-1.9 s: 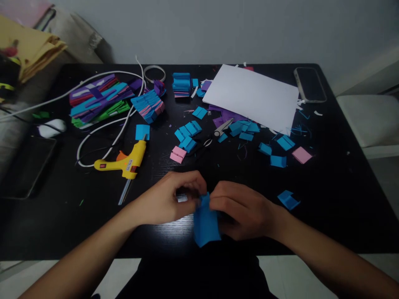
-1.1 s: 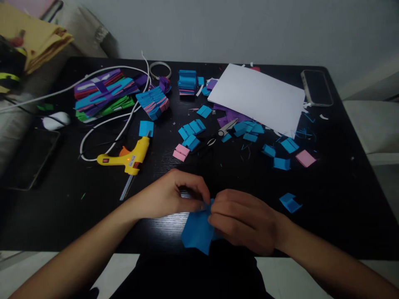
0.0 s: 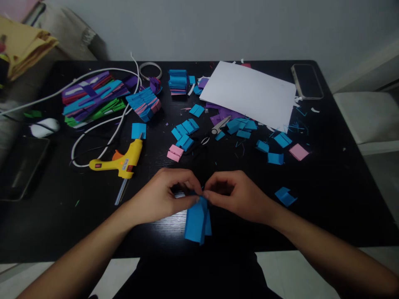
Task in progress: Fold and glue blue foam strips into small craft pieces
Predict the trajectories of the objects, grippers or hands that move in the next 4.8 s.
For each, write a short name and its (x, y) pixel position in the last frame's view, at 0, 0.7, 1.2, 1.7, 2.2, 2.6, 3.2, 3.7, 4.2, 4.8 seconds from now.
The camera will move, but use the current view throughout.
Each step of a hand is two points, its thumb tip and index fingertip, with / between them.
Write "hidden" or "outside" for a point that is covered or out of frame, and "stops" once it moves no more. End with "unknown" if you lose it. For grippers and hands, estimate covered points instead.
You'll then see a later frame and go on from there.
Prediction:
creased blue craft strip: (198, 219) (198, 216) (202, 218) (198, 215) (195, 216) (199, 218) (199, 209) (199, 211) (197, 214) (195, 219)
left hand: (197, 198)/(200, 196) (197, 195)/(200, 195) (197, 195)/(199, 194) (196, 193)/(197, 192) (197, 193)/(200, 193) (199, 194)/(195, 191) (200, 191)/(195, 187) (199, 191)/(194, 186) (198, 197)/(197, 197) (197, 199)/(199, 200)
right hand: (202, 195)/(203, 195) (203, 197)/(203, 190) (212, 198)/(201, 189) (210, 197)/(203, 196) (208, 202)/(204, 200) (213, 206)/(196, 196) (207, 200)/(198, 190) (205, 195)/(200, 190) (204, 196)/(199, 193) (202, 201)/(196, 197)

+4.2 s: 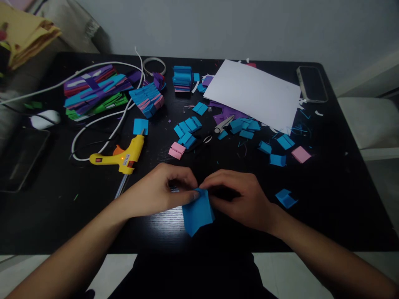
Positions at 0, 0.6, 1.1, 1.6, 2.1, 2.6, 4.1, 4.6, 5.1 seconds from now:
creased blue craft strip: (198, 212) (196, 217) (195, 221) (200, 204) (203, 194) (205, 188) (208, 167) stops
left hand: (199, 195)/(197, 195) (197, 197)/(200, 199) (196, 200)/(198, 204) (186, 186)/(201, 188) (196, 190)/(200, 186) (194, 184)/(203, 178) (199, 173)/(199, 176) stops
right hand: (206, 194)/(200, 191) (203, 200)/(197, 195) (204, 204)/(198, 201) (204, 202)/(203, 191) (209, 195)/(211, 186) (214, 184)/(211, 180) (208, 175)/(210, 178) (207, 175)/(208, 177) (208, 180)/(211, 173)

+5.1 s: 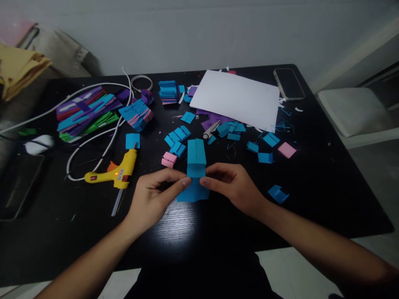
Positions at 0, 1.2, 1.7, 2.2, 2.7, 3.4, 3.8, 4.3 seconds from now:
creased blue craft strip: (195, 173) (198, 189) (198, 208) (194, 209) (200, 218) (193, 183) (193, 181) (197, 176)
left hand: (190, 181)/(190, 184) (187, 183)/(191, 181) (193, 185)/(194, 185) (192, 184)/(192, 189) (192, 191)/(193, 197) (188, 184)/(190, 182) (187, 178)/(179, 171) (194, 187)/(196, 178)
right hand: (198, 186)/(200, 179) (206, 182)/(197, 180) (198, 186)/(198, 186) (201, 184)/(201, 186) (198, 191)/(199, 194) (200, 175)/(196, 180) (200, 183)/(205, 172) (198, 186)/(198, 175)

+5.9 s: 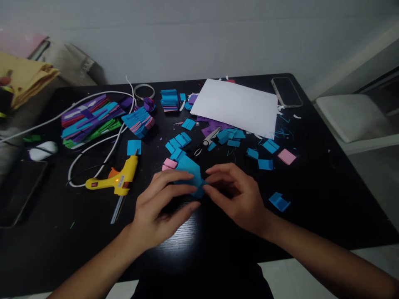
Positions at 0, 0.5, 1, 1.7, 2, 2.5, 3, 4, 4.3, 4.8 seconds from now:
creased blue craft strip: (192, 174) (193, 194) (193, 200) (198, 211) (197, 212) (195, 214) (192, 204) (196, 186) stops
left hand: (195, 200)/(196, 189) (194, 194)/(194, 189) (192, 189)/(192, 192) (197, 195)/(198, 198) (196, 193)/(196, 197) (195, 191)/(194, 196) (188, 184)/(189, 189) (192, 194)/(189, 177) (190, 192)/(190, 176) (187, 191)/(189, 180)
right hand: (204, 189)/(203, 177) (201, 193)/(201, 175) (199, 190)/(197, 189) (201, 190)/(201, 193) (199, 189)/(199, 191) (199, 192)/(198, 194) (201, 196)/(195, 182) (205, 181)/(203, 168) (204, 182)/(200, 170) (206, 185)/(199, 173)

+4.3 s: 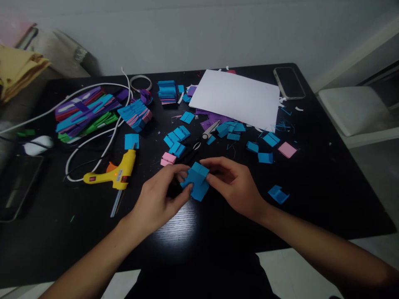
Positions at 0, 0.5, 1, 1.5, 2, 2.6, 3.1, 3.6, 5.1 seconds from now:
creased blue craft strip: (196, 180) (197, 180) (198, 178) (198, 194) (201, 209) (205, 206) (206, 210) (204, 210) (200, 213)
left hand: (189, 185)/(189, 170) (186, 185)/(188, 174) (190, 186)/(194, 172) (186, 187)/(192, 180) (189, 197)/(204, 187) (191, 194)/(196, 185) (193, 197)/(197, 191) (192, 199)/(195, 196) (183, 200)/(192, 195)
right hand: (203, 176)/(199, 163) (205, 178)/(198, 166) (205, 174)/(202, 162) (203, 177)/(197, 167) (198, 188)/(196, 180) (197, 189)/(199, 180) (198, 194)/(195, 182) (199, 195)/(195, 185) (206, 211)/(206, 206)

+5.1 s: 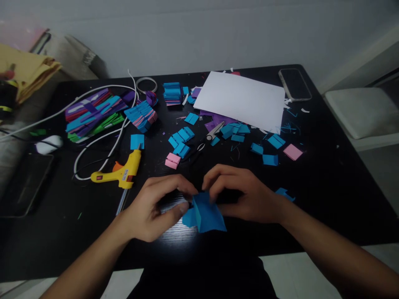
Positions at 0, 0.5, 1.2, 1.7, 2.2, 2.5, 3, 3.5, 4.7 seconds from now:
creased blue craft strip: (204, 213) (201, 228) (199, 223) (199, 223) (196, 222) (192, 221) (196, 222) (196, 228) (195, 235)
left hand: (187, 201)/(196, 195) (196, 208)/(197, 204) (191, 199)/(194, 199) (191, 198)/(194, 197) (193, 198)/(195, 196) (194, 196)/(194, 190) (195, 199)/(194, 193) (195, 200)/(198, 206) (194, 209)/(198, 213)
right hand: (210, 212)/(211, 207) (207, 211)/(207, 212) (207, 201)/(204, 201) (208, 201)/(203, 204) (207, 202)/(203, 203) (206, 204)/(199, 199) (206, 202)/(197, 199) (203, 208)/(195, 199) (201, 210)/(192, 206)

